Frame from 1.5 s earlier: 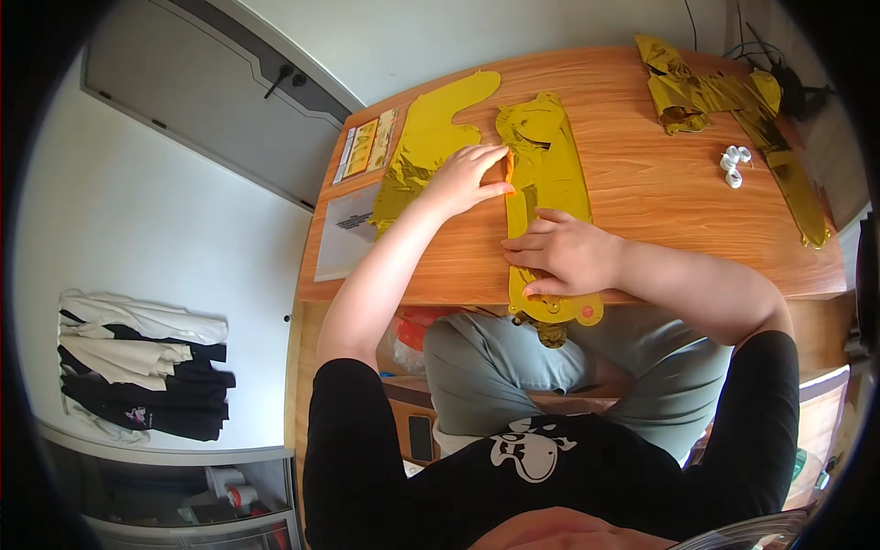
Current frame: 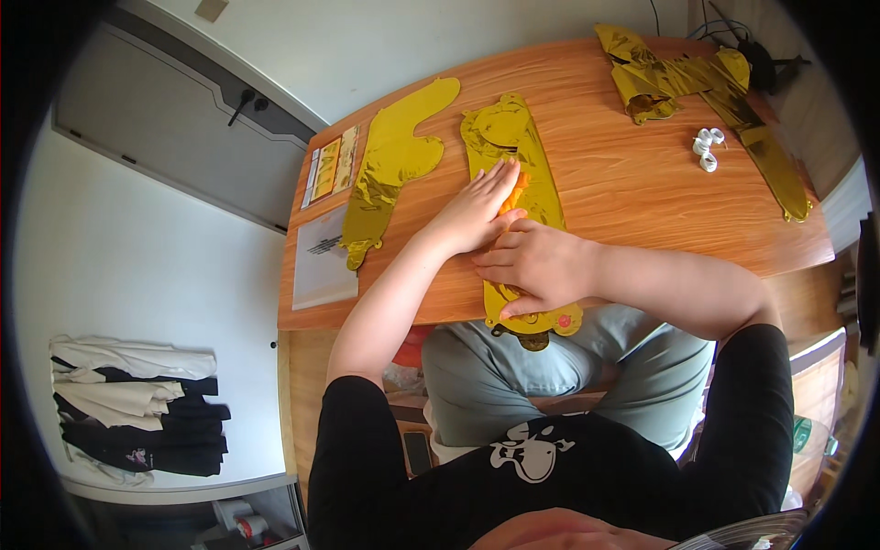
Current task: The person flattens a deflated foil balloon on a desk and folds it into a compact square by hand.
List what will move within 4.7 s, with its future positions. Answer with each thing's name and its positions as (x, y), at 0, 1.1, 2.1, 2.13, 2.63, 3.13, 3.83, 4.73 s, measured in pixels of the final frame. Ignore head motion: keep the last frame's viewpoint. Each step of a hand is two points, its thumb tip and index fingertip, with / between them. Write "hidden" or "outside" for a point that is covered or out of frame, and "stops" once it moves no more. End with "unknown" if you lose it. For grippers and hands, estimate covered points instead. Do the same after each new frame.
gold foil balloon: (528, 209) (528, 222) stops
left hand: (520, 212)/(512, 162) (534, 232)/(525, 167) (544, 250)/(524, 161) (544, 250)/(524, 161) (537, 235)/(526, 160) (538, 210)/(526, 158) unknown
right hand: (504, 313)/(483, 274) (547, 175)/(535, 147) (592, 280)/(579, 275) (593, 279)/(580, 275) (557, 277)/(535, 267) (559, 281)/(538, 274) (556, 263)/(555, 242) (555, 295)/(542, 215)

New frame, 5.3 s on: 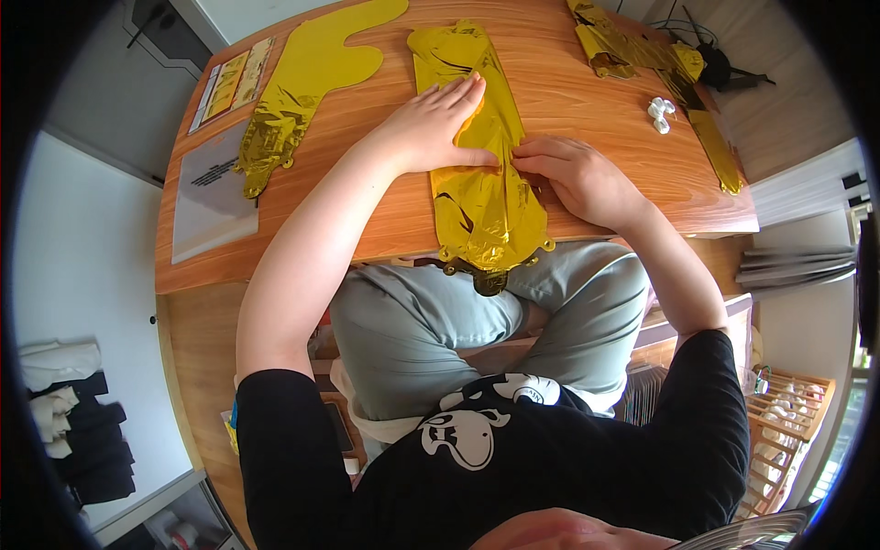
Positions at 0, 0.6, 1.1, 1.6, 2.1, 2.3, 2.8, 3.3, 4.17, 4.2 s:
gold foil balloon: (478, 148) (489, 175) (488, 184) (489, 192) (487, 197) (486, 197) (486, 197) (490, 197) (478, 146) (479, 146)
right hand: (548, 176)/(523, 162) (547, 244)/(521, 199) (538, 237)/(513, 216) (540, 245)/(514, 226) (537, 252)/(513, 234) (542, 248)/(523, 228) (544, 247)/(528, 228) (530, 258)/(507, 237) (507, 176)/(508, 178) (506, 176)/(508, 177)

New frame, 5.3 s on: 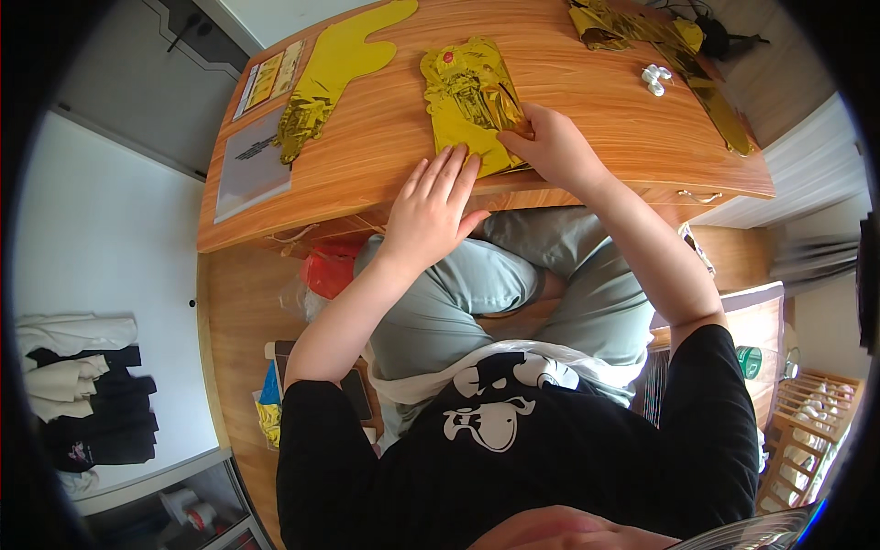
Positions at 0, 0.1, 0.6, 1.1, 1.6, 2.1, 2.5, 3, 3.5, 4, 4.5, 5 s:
gold foil balloon: (474, 110) (475, 109) (477, 110) (475, 110) (475, 110) (482, 127) (482, 131) (481, 135) (488, 134) (489, 134) (489, 132) (488, 146)
left hand: (486, 211)/(475, 158) (487, 213)/(477, 159) (486, 217)/(489, 166) (489, 224)/(492, 168) (487, 225)/(487, 166) (454, 210)/(463, 195) (447, 209)/(456, 203) (448, 219)/(453, 215) (442, 214)/(443, 205) (461, 218)/(443, 155) (451, 207)/(454, 149) (443, 205)/(462, 162)
right hand: (504, 136)/(516, 129) (515, 137)/(521, 121) (535, 158)/(544, 130) (534, 164)/(552, 144) (537, 179)/(534, 163) (556, 201)/(550, 191) (556, 203)/(557, 196) (558, 207)/(559, 201) (553, 214)/(553, 207) (555, 206)/(551, 153) (553, 197)/(540, 141) (552, 193)/(526, 152)

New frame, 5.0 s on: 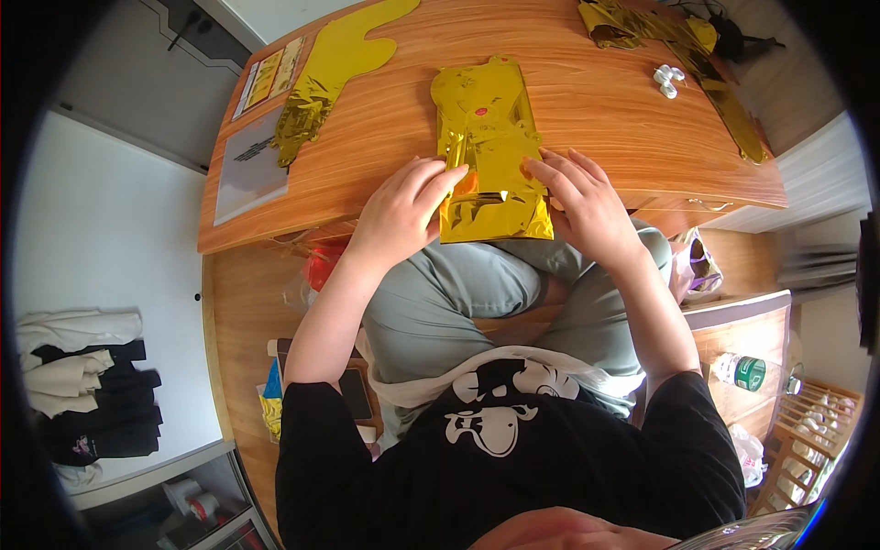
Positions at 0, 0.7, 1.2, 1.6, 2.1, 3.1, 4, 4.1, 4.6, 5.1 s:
gold foil balloon: (490, 150) (488, 155) (489, 156) (488, 156) (487, 157) (486, 161) (478, 112) (478, 113) (481, 115) (486, 110)
left hand: (443, 211)/(462, 167) (435, 207)/(457, 176) (435, 200)/(454, 175) (433, 197)/(454, 172) (438, 201)/(458, 166) (440, 192)/(463, 166) (437, 164)/(429, 151) (439, 150)/(425, 131) (438, 143)/(424, 119) (488, 135)/(491, 93)
right hand: (556, 200)/(529, 158) (546, 197)/(523, 170) (548, 196)/(525, 171) (551, 194)/(523, 164) (550, 193)/(517, 162) (539, 185)/(510, 163) (518, 134)/(526, 114) (515, 132)/(527, 98) (513, 126)/(535, 78) (509, 119)/(537, 76)

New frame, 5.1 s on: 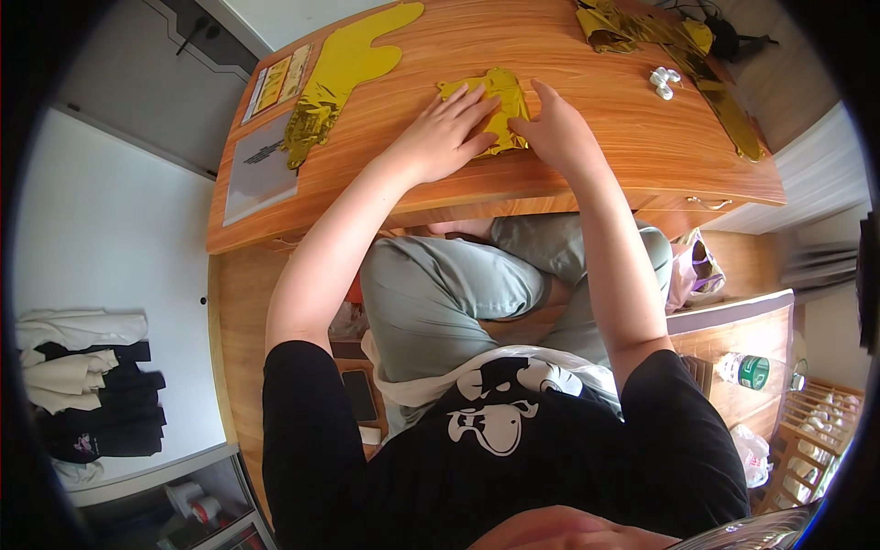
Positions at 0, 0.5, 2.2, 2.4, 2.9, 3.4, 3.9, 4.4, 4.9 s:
gold foil balloon: (488, 114) (490, 115) (497, 118) (496, 120) stops
left hand: (491, 138)/(494, 98) (494, 147)/(495, 101) (490, 154)/(504, 105) (492, 156)/(506, 105) (481, 161)/(482, 100) (472, 181)/(482, 104) (472, 184)/(481, 105) (471, 185)/(455, 104) (477, 169)/(446, 86)
right hand: (511, 122)/(538, 81) (530, 138)/(544, 101) (547, 150)/(530, 125) (554, 182)/(531, 158) (565, 182)/(552, 159) (582, 187)/(564, 162) (533, 148)/(524, 105) (537, 170)/(520, 102) unknown

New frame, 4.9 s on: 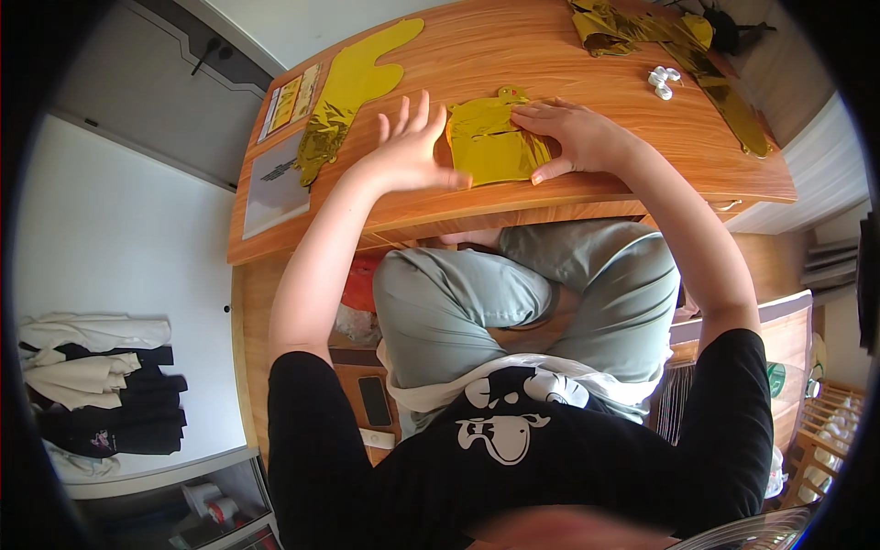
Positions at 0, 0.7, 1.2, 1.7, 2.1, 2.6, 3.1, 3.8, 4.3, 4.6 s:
left hand: (476, 182)/(446, 102) (540, 162)/(510, 105) (542, 169)/(511, 110) (547, 174)/(513, 110) (551, 176)/(514, 111) (545, 161)/(511, 110) (522, 136)/(498, 99) (470, 194)/(454, 115) (469, 199)/(452, 110) (468, 196)/(450, 109)

